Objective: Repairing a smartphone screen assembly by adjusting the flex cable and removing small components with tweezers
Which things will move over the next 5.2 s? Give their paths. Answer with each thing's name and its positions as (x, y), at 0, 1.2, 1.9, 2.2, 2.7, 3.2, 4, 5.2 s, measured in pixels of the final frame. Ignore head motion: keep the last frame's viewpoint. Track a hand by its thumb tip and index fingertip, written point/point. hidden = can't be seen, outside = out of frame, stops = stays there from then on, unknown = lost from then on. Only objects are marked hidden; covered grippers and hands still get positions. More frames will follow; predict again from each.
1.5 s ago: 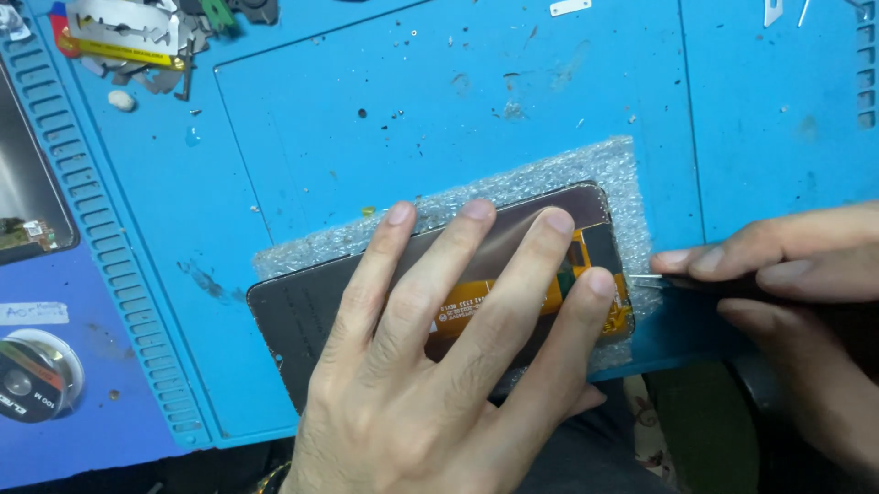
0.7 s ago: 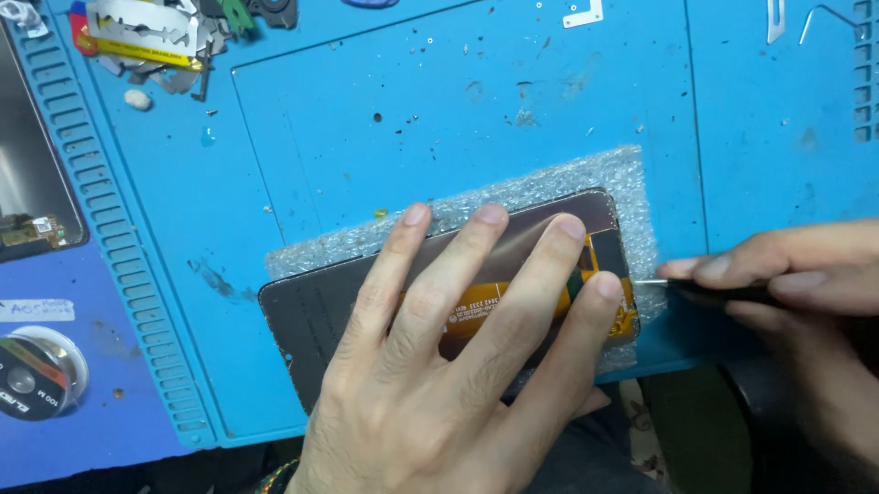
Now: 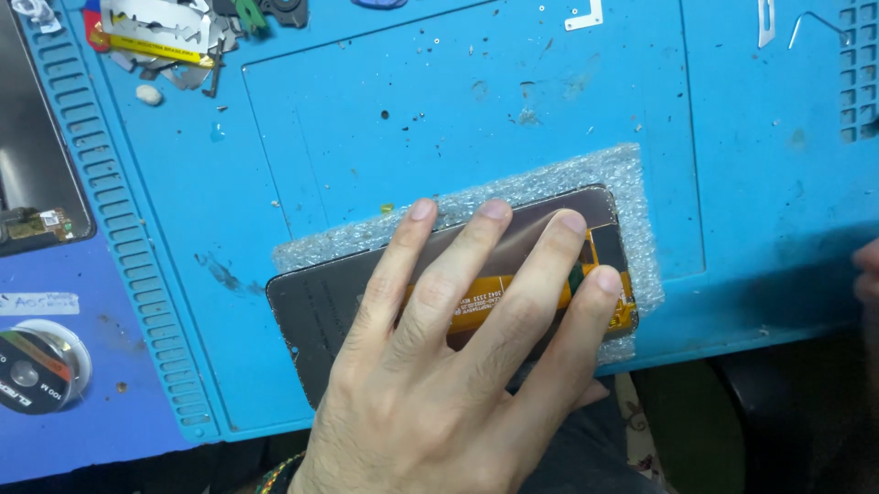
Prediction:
phone screen assembly with orange flex cable: (453, 299) (437, 302) (464, 352) (420, 435) hidden hidden hidden hidden
black curved tweezers: hidden (789, 291) outside outside hidden hidden (869, 84) outside
left hand: (624, 357)/(608, 277) (592, 342)/(597, 279) (678, 345)/(668, 156) (782, 457)/(694, 118) unknown
right hand: (809, 259)/(781, 242) (785, 293)/(812, 285) (815, 249)/(862, 250) outside unknown

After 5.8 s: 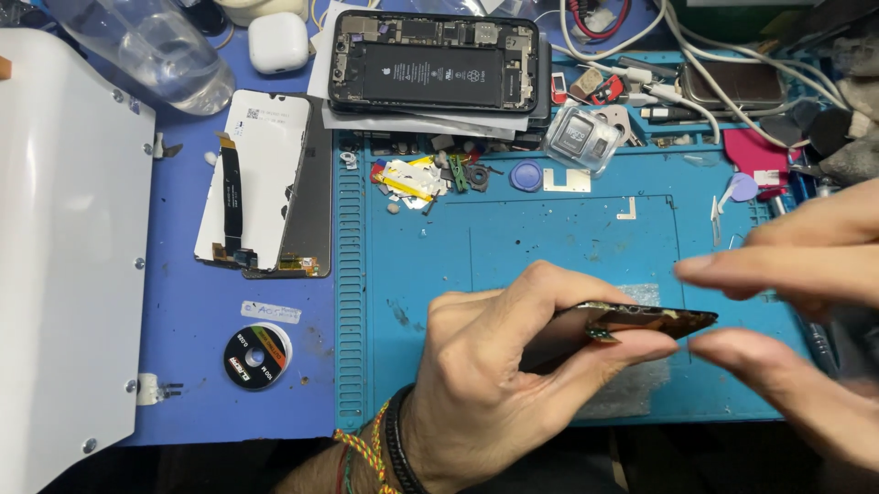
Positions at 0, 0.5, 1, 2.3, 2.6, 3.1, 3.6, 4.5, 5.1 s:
phone screen assembly with orange flex cable: (602, 335) (596, 331) (593, 329) (561, 323) (561, 328) (569, 330) (580, 330) (590, 337) (602, 340)
black curved tweezers: (772, 320) (748, 404) (765, 378) hidden (791, 330) (835, 310) (778, 338) hidden hidden
left hand: (659, 352)/(622, 301) (655, 341)/(617, 304) (655, 339)/(619, 300) (612, 319)/(569, 280) (607, 314)/(568, 285) (612, 320)/(563, 285) (627, 330)/(589, 290) (642, 339)/(619, 298) (649, 348)/(632, 301)

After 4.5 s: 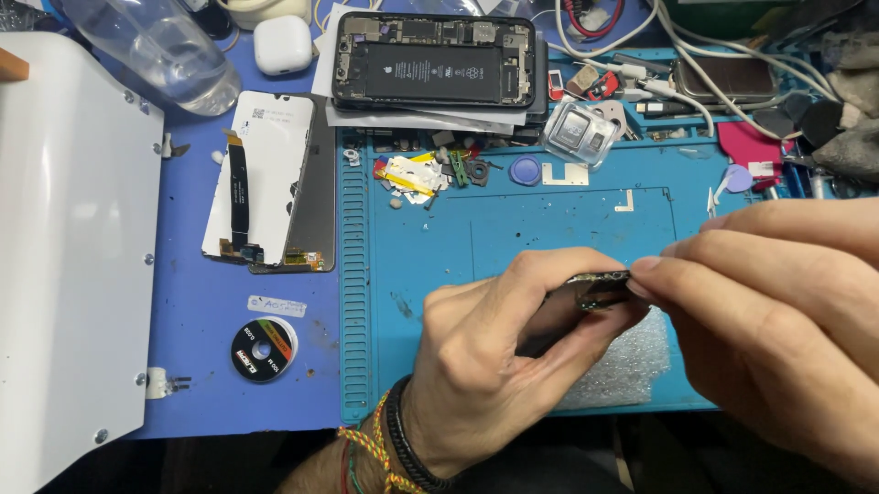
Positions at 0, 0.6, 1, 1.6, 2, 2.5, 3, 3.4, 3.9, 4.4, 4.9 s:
left hand: (634, 310)/(610, 269) (641, 319)/(622, 272) (636, 315)/(613, 265) (632, 312)/(605, 258) (628, 313)/(593, 284) (633, 311)/(600, 284) (636, 312)/(594, 275) (631, 309)/(591, 276) (632, 310)/(588, 277) (638, 319)/(598, 299) (641, 324)/(608, 297)
right hand: (678, 282)/(672, 249) (687, 270)/(668, 300) (757, 263)/(722, 261) (686, 291)/(680, 198) (612, 280)/(612, 252) (648, 241)/(661, 258) (676, 241)/(642, 258) (699, 241)/(670, 261) (785, 214)/(681, 170) (626, 285)/(633, 267) (676, 273)/(661, 271)

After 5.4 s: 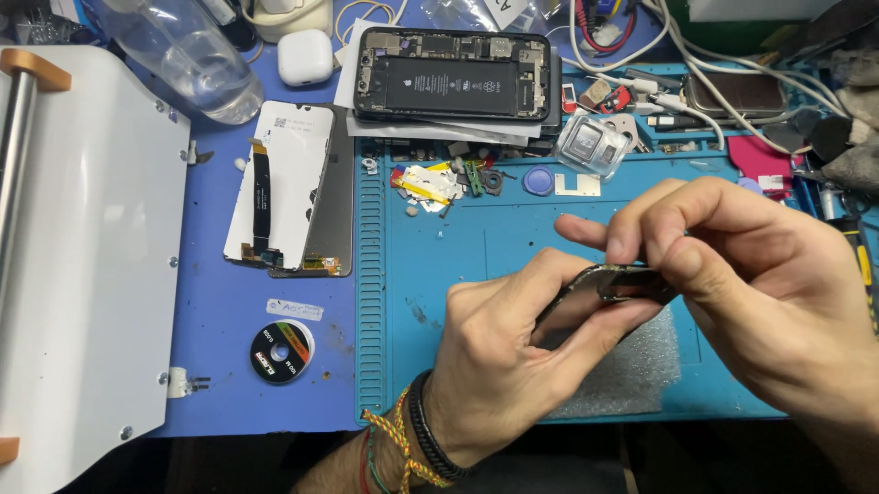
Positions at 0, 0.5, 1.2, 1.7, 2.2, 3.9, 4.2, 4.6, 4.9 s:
left hand: (648, 314)/(607, 285) (645, 311)/(597, 289) (633, 311)/(599, 295) (643, 310)/(593, 306) (639, 311)/(595, 288) (658, 305)/(619, 288) (658, 312)/(618, 297) (639, 304)/(614, 287) (648, 306)/(604, 303)
right hand: (674, 242)/(644, 254) (690, 228)/(665, 249) (616, 289)/(610, 221) (633, 268)/(622, 259) (813, 248)/(772, 225) unknown

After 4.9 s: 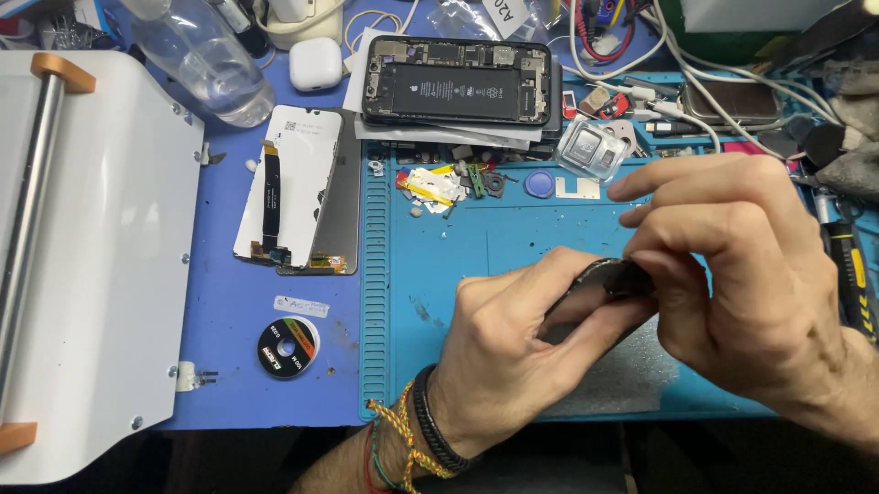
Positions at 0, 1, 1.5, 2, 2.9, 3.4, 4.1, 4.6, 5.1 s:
phone screen assembly with orange flex cable: (604, 296) (606, 298) (600, 304) (604, 304) (582, 294) (586, 297) (599, 340) (544, 328) (471, 342)
left hand: (643, 304)/(601, 301) (642, 311)/(599, 297) (649, 315)/(606, 303) (643, 315)/(614, 298) (612, 290)/(587, 262) (619, 291)/(593, 266) (642, 328)/(622, 299) (573, 318)/(514, 272) (496, 335)/(486, 323)
right hand: (661, 249)/(655, 241) (647, 289)/(640, 202) (616, 274)/(607, 251) (681, 254)/(665, 271) (726, 333)/(689, 307) (760, 326)/(736, 299) (748, 265)/(719, 244) unknown

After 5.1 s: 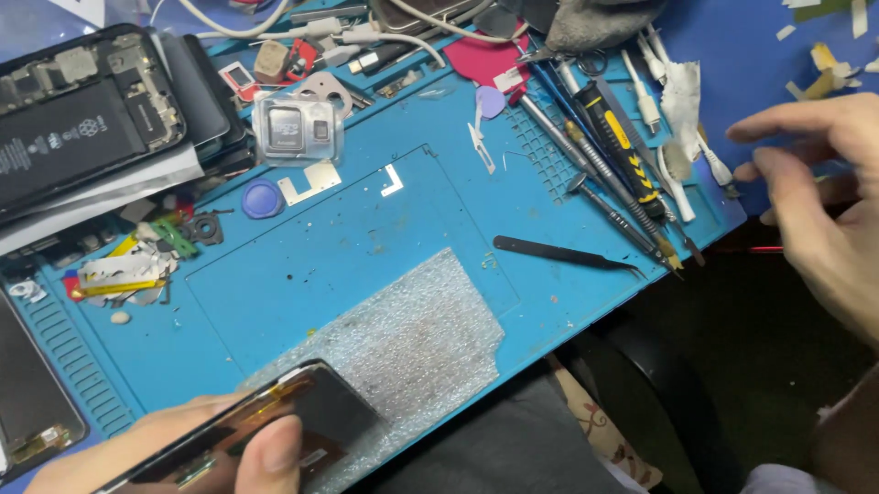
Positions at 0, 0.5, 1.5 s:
phone screen assembly with orange flex cable: (254, 446) (260, 428) (271, 428)
slim flat metal tool: (635, 144) (637, 134) (705, 69)
left hand: (284, 416)/(270, 406) (268, 386)/(259, 394) (315, 393)/(302, 377)
right hand: (753, 152)/(747, 126) (648, 124)/(665, 127) (714, 92)/(707, 63)

